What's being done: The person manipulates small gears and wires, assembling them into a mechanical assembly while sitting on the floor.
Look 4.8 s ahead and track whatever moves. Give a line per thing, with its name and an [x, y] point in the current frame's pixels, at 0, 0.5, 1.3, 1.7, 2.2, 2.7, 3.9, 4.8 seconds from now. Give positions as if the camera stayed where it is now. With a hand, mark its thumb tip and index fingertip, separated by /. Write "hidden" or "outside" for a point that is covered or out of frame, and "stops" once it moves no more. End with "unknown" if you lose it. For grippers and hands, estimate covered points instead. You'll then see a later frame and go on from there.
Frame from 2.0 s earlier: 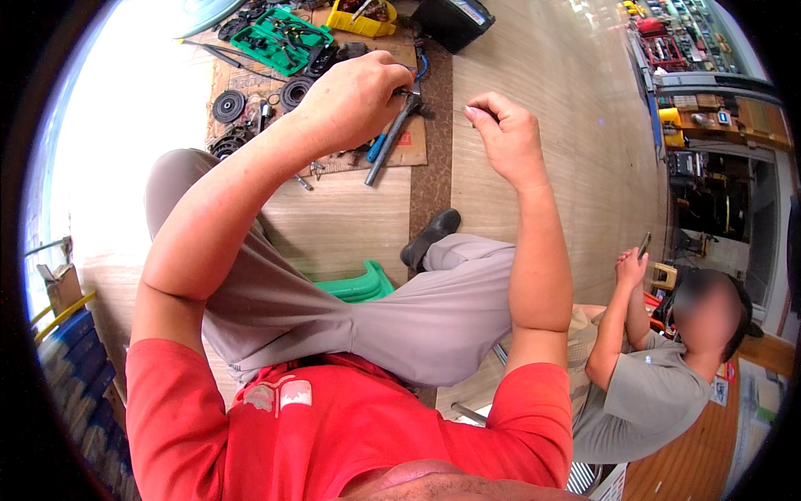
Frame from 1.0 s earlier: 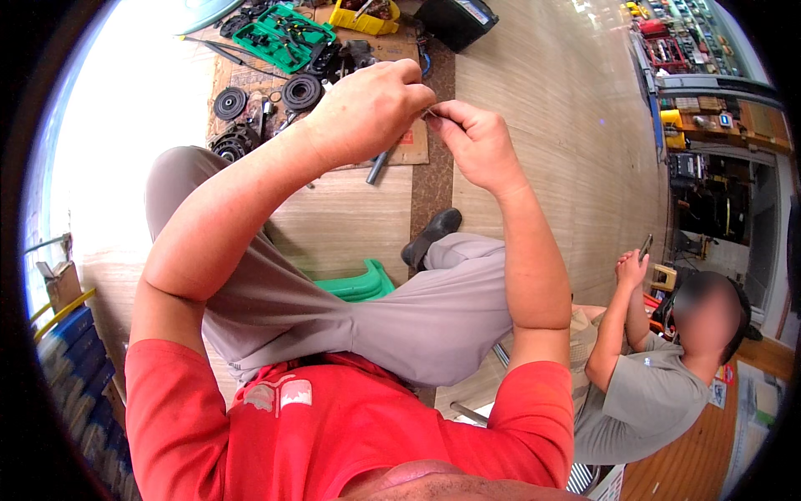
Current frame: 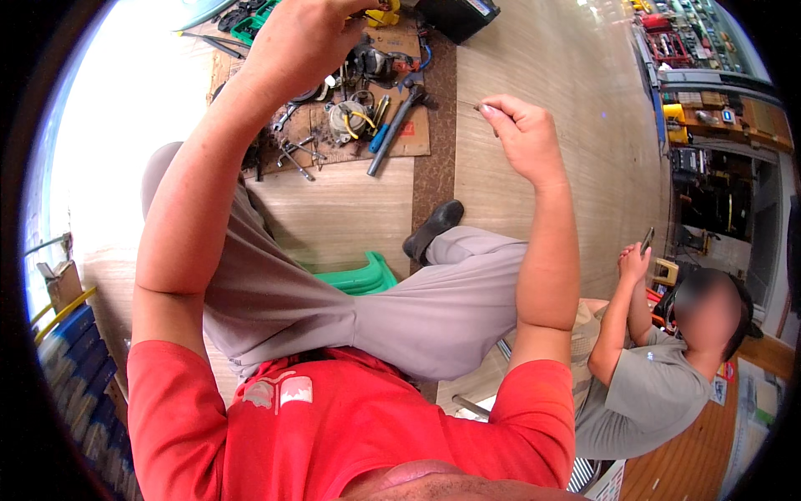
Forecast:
small dark wire-wound component: [379, 6] [391, 32] [406, 66] [411, 92] [422, 92] [400, 44] [412, 66] outside
thin wire strand: [476, 106] [530, 113] hidden hidden [435, 87] [441, 103] [421, 83] [485, 106]
left hand: [362, 19]/[376, 7] outside [390, 89]/[396, 82] [403, 98]/[418, 74] [415, 102]/[431, 78] [387, 29]/[397, 29] [411, 64]/[410, 53] outside
right hand: [487, 110]/[484, 107] [535, 117]/[534, 113] [465, 125]/[467, 89] [409, 114]/[404, 95] [440, 92]/[433, 93] [448, 109]/[445, 104] [419, 98]/[416, 94] [495, 111]/[495, 108]

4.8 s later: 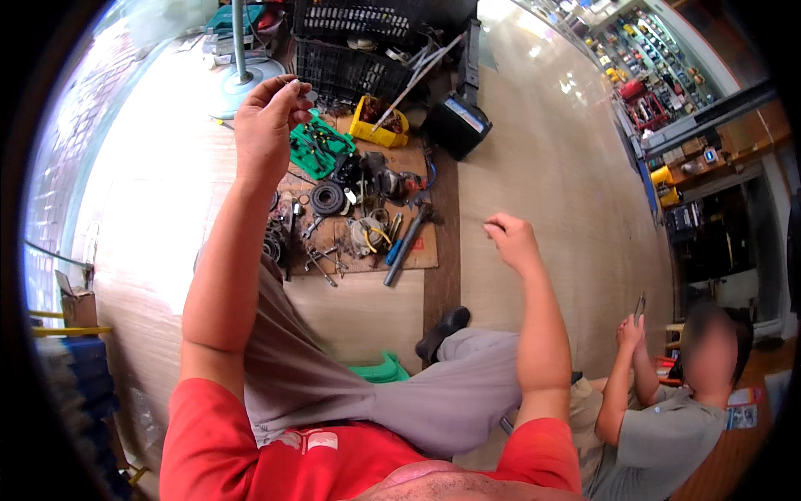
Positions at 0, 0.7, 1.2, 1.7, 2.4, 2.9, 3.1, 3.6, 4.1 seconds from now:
small dark wire-wound component: [307, 95] [276, 77] [275, 80] [422, 192] [432, 211] [428, 204] [432, 218] [434, 225] [434, 198]
thin wire strand: [482, 224] hidden hidden hidden hidden [435, 221] [439, 221] [442, 225] [435, 227]
left hand: [294, 83]/[297, 77] [264, 72]/[270, 66] [265, 73]/[270, 69] [429, 203]/[428, 189] [435, 219]/[435, 203] [425, 211]/[427, 199] [428, 224]/[431, 211] [422, 236]/[432, 226] [431, 204]/[437, 200]
right hand: [489, 228]/[490, 225] [542, 253]/[544, 251] [554, 268]/[560, 263] [497, 210]/[503, 193] [440, 224]/[432, 218] [441, 227]/[437, 225] [436, 234]/[431, 226] [444, 231]/[440, 230] [442, 234]/[437, 231]

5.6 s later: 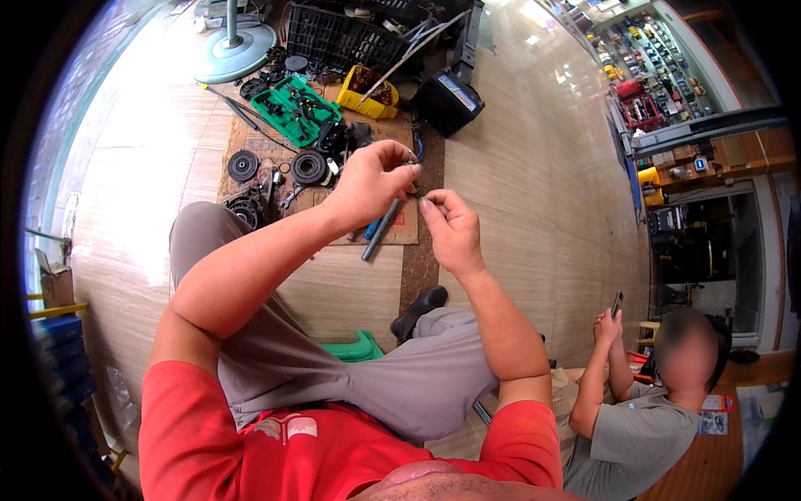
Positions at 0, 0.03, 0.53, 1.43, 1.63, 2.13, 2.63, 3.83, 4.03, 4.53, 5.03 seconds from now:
small dark wire-wound component: [412, 164] [411, 160] [386, 123] [357, 86] [354, 82] [365, 84] [351, 83] [407, 150] [423, 175] [422, 183] [424, 195]
thin wire strand: [422, 197] [422, 197] [426, 194] [446, 197] [463, 199] hidden hidden hidden hidden hidden [434, 195]
left hand: [415, 169]/[413, 165] [414, 165]/[412, 161] [394, 124]/[391, 124] [362, 88]/[363, 89] [358, 84]/[355, 82] [367, 86]/[366, 85] [357, 81]/[354, 81] [412, 157]/[407, 145] [428, 187]/[426, 170] [425, 197]/[424, 177] [420, 206]/[426, 192]
right hand: [423, 205]/[422, 205] [423, 205]/[422, 206] [430, 201]/[430, 202] [451, 202]/[453, 202] [467, 203]/[469, 203] [513, 200]/[514, 199] [562, 215]/[563, 212] [492, 184]/[494, 167] [435, 204]/[448, 163] [416, 205]/[413, 193] [440, 197]/[439, 197]

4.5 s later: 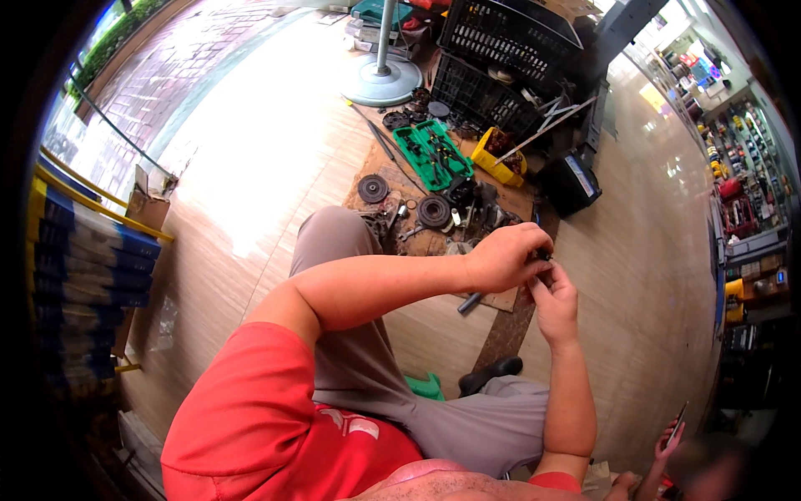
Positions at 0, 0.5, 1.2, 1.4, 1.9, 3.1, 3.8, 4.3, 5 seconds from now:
small dark wire-wound component: [542, 256] [541, 267] [541, 223] [543, 235] [543, 253] [539, 256] [539, 271] [546, 239] [545, 254]
left hand: [543, 268]/[546, 251] [535, 275]/[543, 264] [539, 222]/[546, 223] [542, 238]/[546, 237] [542, 261]/[544, 254] [536, 263]/[540, 248] [532, 280]/[545, 270] [542, 237]/[550, 238] [544, 261]/[545, 254]
right hand: [532, 273]/[531, 263] [553, 272]/[552, 272] [549, 272]/[546, 271] [546, 275]/[554, 252] [539, 274]/[541, 258] [535, 276]/[537, 259] [561, 271]/[560, 270] [553, 270]/[550, 272] [542, 272]/[548, 248]

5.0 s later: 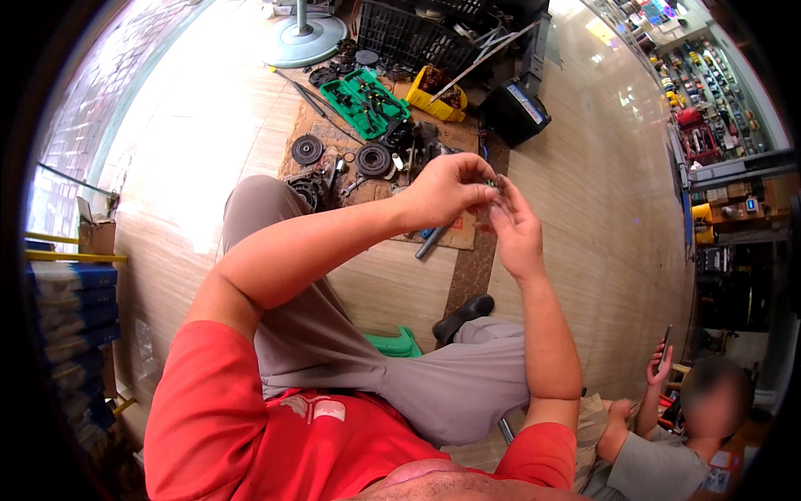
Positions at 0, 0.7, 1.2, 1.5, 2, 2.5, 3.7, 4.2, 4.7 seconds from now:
small dark wire-wound component: [493, 184] [488, 185] [480, 175] [479, 171] [486, 190] [484, 187] [496, 183] [483, 160] [477, 138]
thin wire strand: [499, 196] [495, 196] [485, 200] [481, 201] [497, 199] [496, 195] [507, 198] [481, 196] [484, 197]
left hand: [492, 192]/[492, 184] [489, 196]/[486, 183] [480, 184]/[480, 170] [479, 180]/[477, 166] [486, 201]/[488, 183] [485, 197]/[486, 181] [489, 185]/[500, 185] [484, 163]/[482, 160] [475, 139]/[476, 143]
right hand: [493, 204]/[496, 177] [494, 204]/[493, 203] [489, 205]/[488, 207] [485, 211]/[486, 202] [500, 206]/[510, 177] [485, 210]/[486, 197] [511, 199]/[511, 199] [486, 202]/[485, 204] [490, 201]/[486, 201]

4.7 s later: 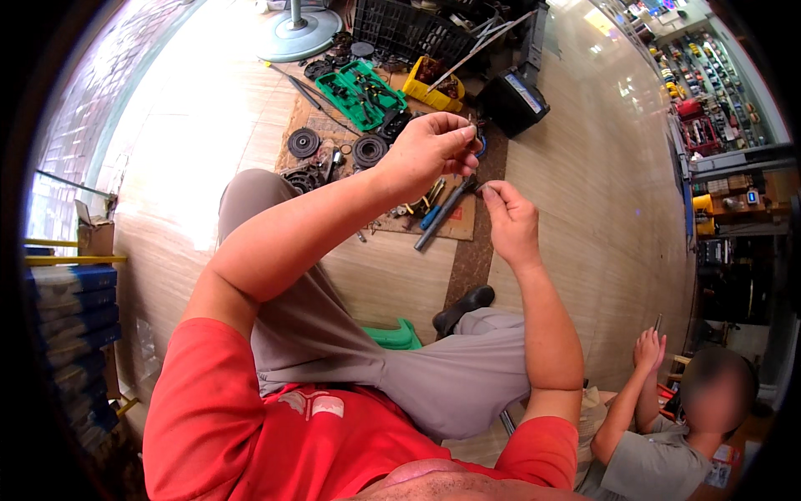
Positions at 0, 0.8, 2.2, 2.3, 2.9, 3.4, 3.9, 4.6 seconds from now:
small dark wire-wound component: [473, 127] [416, 56] [491, 167] [488, 165] [477, 141] [477, 140] [489, 183] [488, 175]
left hand: [471, 128]/[472, 132] [407, 51]/[413, 56] [492, 175]/[490, 166] [489, 172]/[486, 163] [481, 149]/[475, 142] [482, 147]/[478, 140] [489, 192]/[489, 179] [488, 183]/[486, 175]
right hand: [487, 191]/[484, 191] [647, 248]/[650, 249] [489, 195]/[484, 182] [489, 195]/[485, 189] [492, 190]/[489, 186] [502, 199]/[505, 183] [487, 203]/[483, 169] [492, 195]/[495, 192]

